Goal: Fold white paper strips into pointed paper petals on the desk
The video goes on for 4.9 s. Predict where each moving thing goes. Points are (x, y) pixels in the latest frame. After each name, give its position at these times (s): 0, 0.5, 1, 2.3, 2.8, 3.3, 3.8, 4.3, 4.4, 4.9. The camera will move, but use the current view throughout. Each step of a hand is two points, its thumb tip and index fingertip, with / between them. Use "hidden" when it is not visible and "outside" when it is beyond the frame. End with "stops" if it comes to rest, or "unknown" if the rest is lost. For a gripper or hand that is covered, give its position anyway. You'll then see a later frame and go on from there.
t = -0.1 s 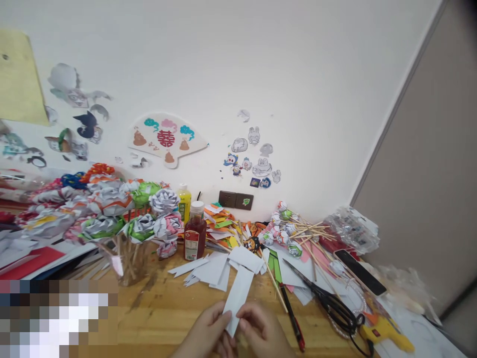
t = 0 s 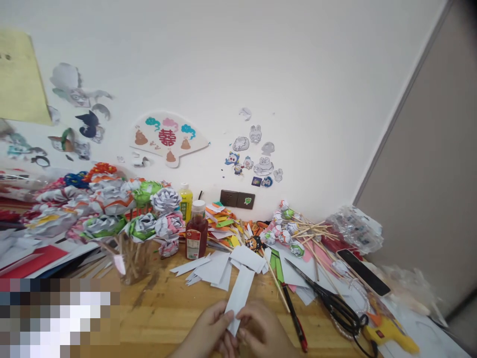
white paper strip: (239, 299) (240, 299) (241, 297) (236, 297) (251, 311) (242, 321) (239, 333) (244, 342) stops
left hand: (238, 308)/(237, 322) (239, 309)/(239, 322) (242, 315)/(240, 318) (246, 325)/(241, 317) (245, 318)/(231, 325) (234, 303)/(220, 316) (236, 308)/(231, 333) (243, 318)/(232, 341) (242, 318)/(232, 342) (241, 314)/(233, 341)
right hand: (239, 332)/(233, 325) (237, 332)/(234, 329) (237, 319)/(240, 324) (237, 316)/(239, 310) (263, 296)/(266, 280) (254, 305)/(253, 294) (244, 323)/(241, 329) (240, 318)/(238, 318) stops

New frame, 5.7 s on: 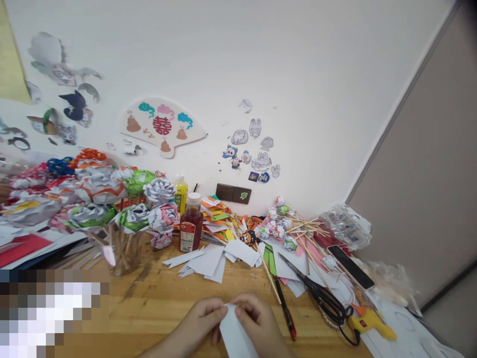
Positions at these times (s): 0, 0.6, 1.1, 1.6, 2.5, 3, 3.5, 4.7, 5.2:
white paper strip: (236, 335) (237, 341) (237, 344) (236, 348) (235, 343) (233, 342) (236, 317) (229, 298) (228, 299)
left hand: (232, 304)/(224, 326) (234, 309)/(222, 329) (234, 315)/(220, 332) (234, 318)/(220, 335) (232, 305)/(218, 325) (233, 305)/(218, 326) (238, 317)/(236, 331) (234, 305)/(230, 312) (234, 305)/(231, 311)
right hand: (233, 309)/(230, 307) (236, 315)/(231, 313) (233, 317)/(234, 320) (234, 317)/(235, 328) (234, 310)/(235, 327) (238, 311)/(239, 323) (250, 294)/(247, 301) (233, 320)/(230, 323) (231, 318)/(233, 317)

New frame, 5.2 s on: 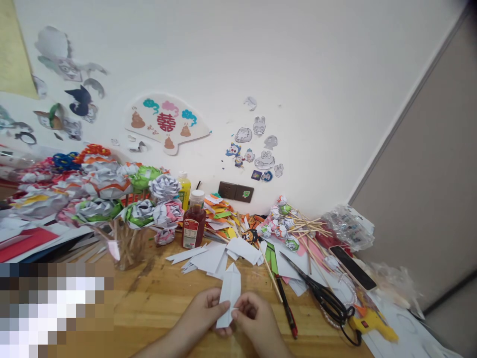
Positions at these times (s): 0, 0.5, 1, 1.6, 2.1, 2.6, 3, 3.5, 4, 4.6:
white paper strip: (230, 295) (231, 291) (229, 292) (231, 293) (234, 293) (235, 300) (240, 328) (239, 334) stops
left hand: (236, 302)/(233, 308) (241, 321)/(236, 308) (242, 322)/(237, 306) (242, 328)/(237, 310) (232, 325)/(236, 308) (231, 304)/(231, 301) (240, 312)/(229, 322) (238, 305)/(222, 320) (238, 301)/(225, 322) (240, 313)/(222, 323)
right hand: (233, 314)/(235, 313) (236, 314)/(236, 313) (234, 314)/(237, 305) (234, 317)/(236, 292) (251, 287)/(249, 275) (245, 298)/(251, 305) (238, 314)/(235, 310) (234, 310)/(233, 303) (235, 307)/(232, 309) (235, 308)/(236, 306)

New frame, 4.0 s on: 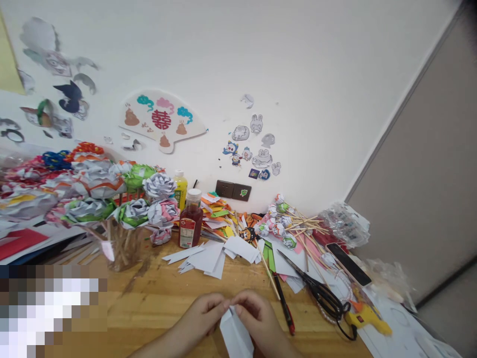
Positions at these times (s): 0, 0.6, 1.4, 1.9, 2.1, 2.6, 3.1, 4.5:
left hand: (235, 300)/(223, 321) (238, 311)/(219, 322) (235, 306)/(222, 326) stops
right hand: (233, 306)/(230, 308) (232, 307)/(233, 305) (232, 309)/(231, 312) (230, 313)/(228, 320) (233, 312)/(229, 313) (233, 311)/(234, 315) (237, 309)/(236, 312) (236, 308)/(237, 316)

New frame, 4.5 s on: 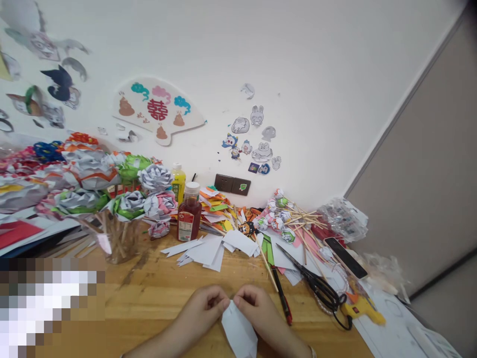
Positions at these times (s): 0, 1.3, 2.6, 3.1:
white paper strip: (239, 331) (236, 329) (229, 332) (228, 317)
left hand: (235, 299)/(224, 312) (235, 305)/(221, 312) (238, 306)/(223, 317) (226, 282)/(216, 299)
right hand: (234, 300)/(235, 308) (235, 299)/(237, 308) (235, 302)/(236, 319) (237, 296)/(236, 311)

